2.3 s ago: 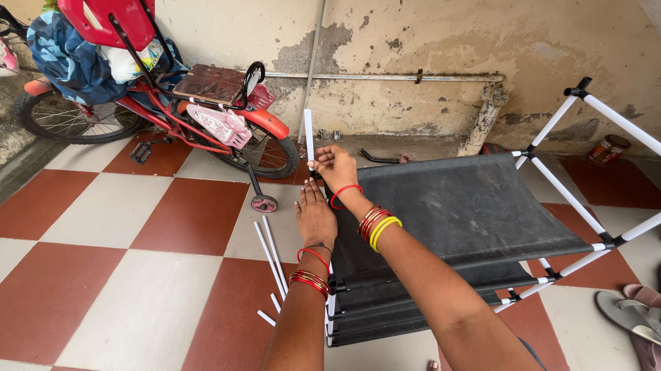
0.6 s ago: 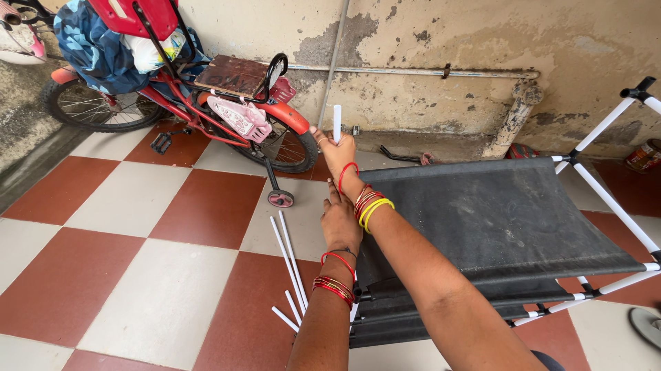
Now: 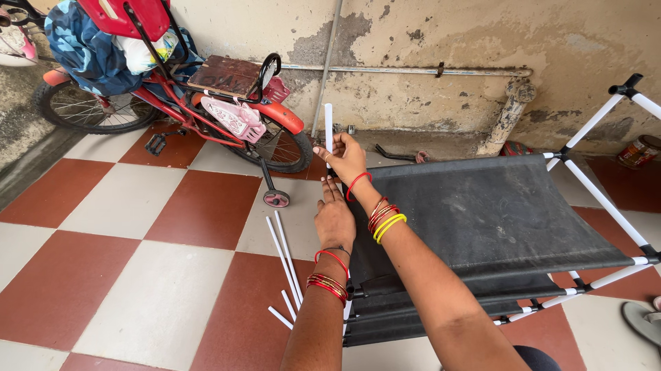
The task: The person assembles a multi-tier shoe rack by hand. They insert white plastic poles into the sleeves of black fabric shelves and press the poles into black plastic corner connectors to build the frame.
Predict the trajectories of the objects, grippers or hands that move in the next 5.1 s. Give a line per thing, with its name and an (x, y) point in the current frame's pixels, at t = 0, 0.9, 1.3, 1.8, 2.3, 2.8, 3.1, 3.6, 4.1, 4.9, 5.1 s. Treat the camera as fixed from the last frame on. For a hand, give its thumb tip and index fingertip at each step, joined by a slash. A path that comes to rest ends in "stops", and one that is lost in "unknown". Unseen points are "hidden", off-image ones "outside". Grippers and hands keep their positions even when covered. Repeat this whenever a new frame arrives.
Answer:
white plastic pole: (328, 135) (327, 132) (327, 132) (326, 132) (327, 132) (326, 131) (338, 127) (349, 135) (339, 171) (274, 247) (277, 263)
left hand: (339, 206)/(326, 178) (337, 206)/(325, 174) (340, 201)/(324, 174) (338, 206)/(324, 175) (338, 205)/(324, 176) (340, 203)/(324, 176) (339, 204)/(325, 176) (337, 201)/(334, 183) (339, 212)/(335, 192) (285, 278)/(284, 263) (287, 287)/(287, 275)
right hand: (317, 150)/(328, 147) (322, 153)/(323, 144) (316, 155)/(331, 150) (324, 158)/(322, 145) (323, 156)/(328, 150) (318, 162)/(331, 149) (330, 152)/(327, 141) (340, 171)/(344, 160) (342, 209)/(349, 193) (297, 302)/(288, 266) (301, 309)/(289, 280)

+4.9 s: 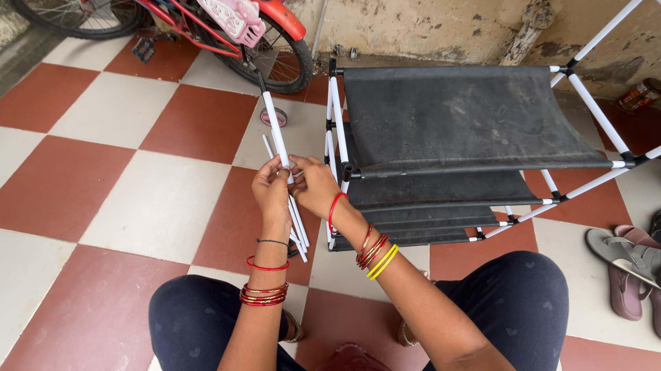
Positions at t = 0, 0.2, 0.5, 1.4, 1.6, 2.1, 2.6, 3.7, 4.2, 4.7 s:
black fabric shoe rack with white frame: (465, 139) (465, 139) (465, 139) (465, 139) (465, 139) (465, 139) (465, 139) (465, 139) (465, 139) (454, 168)
white plastic pole: (277, 134) (276, 160) (283, 182) (291, 222) (295, 232) (294, 234) (290, 227) hidden (305, 248) (305, 248)
left hand: (285, 169)/(284, 157) (285, 186)/(284, 177) (291, 203)/(290, 197) (298, 239)/(295, 236) (297, 240)/(295, 239) (297, 241)/(293, 239) (297, 241)/(295, 239) (293, 204)/(297, 195) (315, 183)/(318, 171) (375, 193)/(363, 171)
right hand: (296, 188)/(288, 157) (297, 203)/(287, 177) (306, 219)/(295, 197) (309, 250)/(303, 239) (307, 254)/(306, 243) (310, 258)/(310, 247) (309, 257)/(309, 246) (310, 221)/(304, 203) (336, 204)/(329, 189) (446, 186)/(450, 172)

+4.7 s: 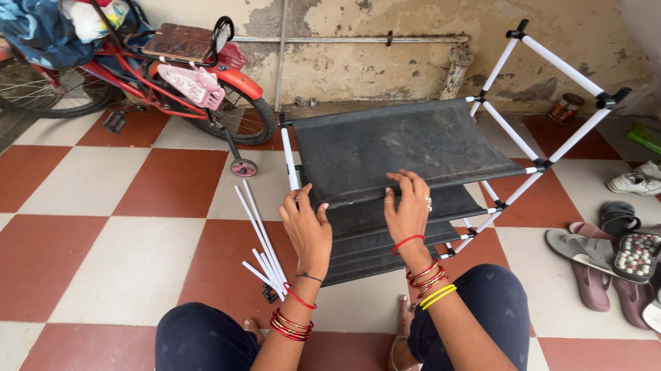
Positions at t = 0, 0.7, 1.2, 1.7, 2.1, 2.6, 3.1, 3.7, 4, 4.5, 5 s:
black fabric shoe rack with white frame: (403, 175) (388, 166) (380, 163) (373, 155) (363, 157) (357, 158) (368, 157) stops
white plastic pole: (562, 66) (562, 66) (562, 66) (562, 66) (562, 66) (562, 66) (562, 66) (562, 66) (529, 86) (516, 82) (517, 79)
left hand: (325, 204)/(310, 185) (311, 179)/(288, 165) (292, 167)/(281, 160) (296, 159)/(284, 139) (378, 193)/(370, 161) (349, 179)/(336, 158) (410, 163)/(395, 149) (483, 145)/(479, 134) (479, 120)/(478, 130) (493, 109)/(498, 124) (500, 105)/(501, 116)
right hand: (389, 189)/(390, 176) (393, 170)/(408, 158) (381, 177)/(389, 157) (366, 196)/(380, 153) (406, 197)/(423, 161) (395, 207)/(403, 168) (435, 171)/(442, 154) (506, 135)/(531, 122) (520, 124)/(523, 132) (514, 116)/(510, 125) (520, 113)/(517, 126)

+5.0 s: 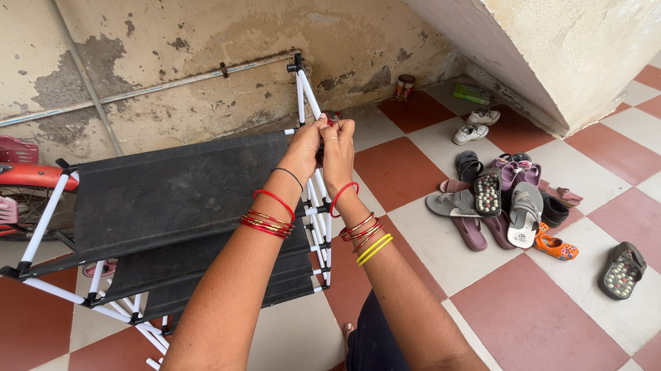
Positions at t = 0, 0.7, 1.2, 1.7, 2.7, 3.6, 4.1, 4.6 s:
white plastic pole: (311, 96) (312, 95) (312, 93) (314, 94) (291, 102) stops
left hand: (323, 114)/(329, 124) (326, 113)/(330, 125) (326, 112)/(331, 124) (330, 111)/(335, 124) (287, 122)/(279, 136) (292, 134)/(289, 148) (282, 130)/(289, 151) (296, 135)/(283, 143)
right hand: (329, 123)/(335, 133) (332, 126)/(334, 136) (335, 125)/(334, 135) (337, 126)/(334, 136) (328, 124)/(328, 139) (306, 131)/(319, 127) (305, 133)/(321, 138) (308, 133)/(325, 125)

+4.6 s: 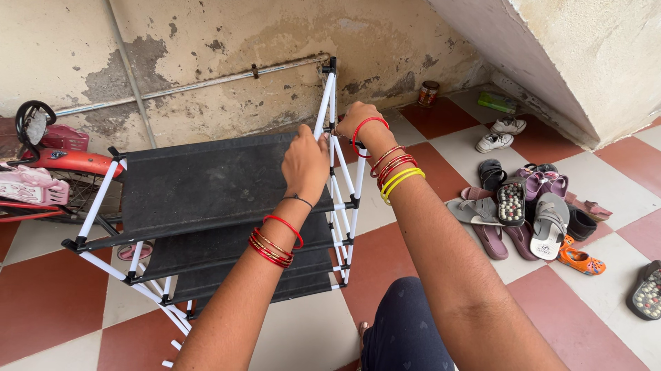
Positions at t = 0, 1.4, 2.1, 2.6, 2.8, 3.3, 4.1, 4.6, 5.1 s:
white plastic pole: (324, 105) (318, 109) (260, 120) (212, 184) (194, 218) (187, 284) (211, 326) stops
left hand: (324, 135)/(311, 142) (307, 146)/(319, 166) (262, 189)/(278, 201) (226, 248)/(245, 254) (222, 272)/(230, 281) (211, 319)/(209, 320) (233, 347)/(234, 343) (236, 350)/(236, 351) (233, 349)/(234, 349)
right hand: (335, 134)/(352, 127) (337, 125)/(349, 121) (278, 166)/(276, 155) (234, 243)/(232, 236) (228, 268)/(227, 262) (222, 319)/(219, 314) (232, 337)/(236, 335) (235, 343)/(241, 343) (237, 350)/(234, 343)

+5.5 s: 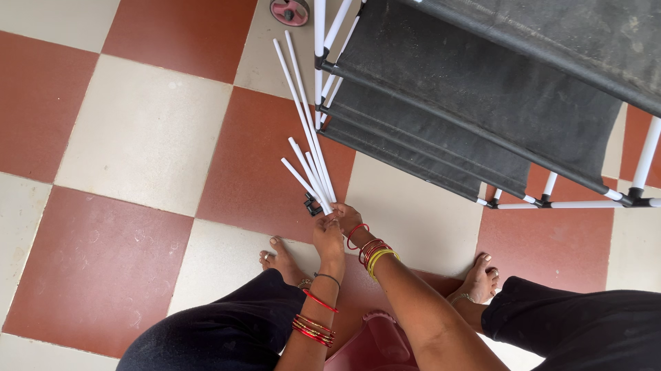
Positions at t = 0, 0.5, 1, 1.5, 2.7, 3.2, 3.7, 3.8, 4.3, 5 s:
left hand: (334, 219)/(333, 217) (332, 217)/(331, 205) (386, 209)/(388, 187) (544, 235)/(563, 209) outside outside outside outside outside unknown
right hand: (328, 215)/(329, 200) (342, 209)/(335, 194) (400, 204)/(396, 180) (574, 245)/(589, 208) unknown

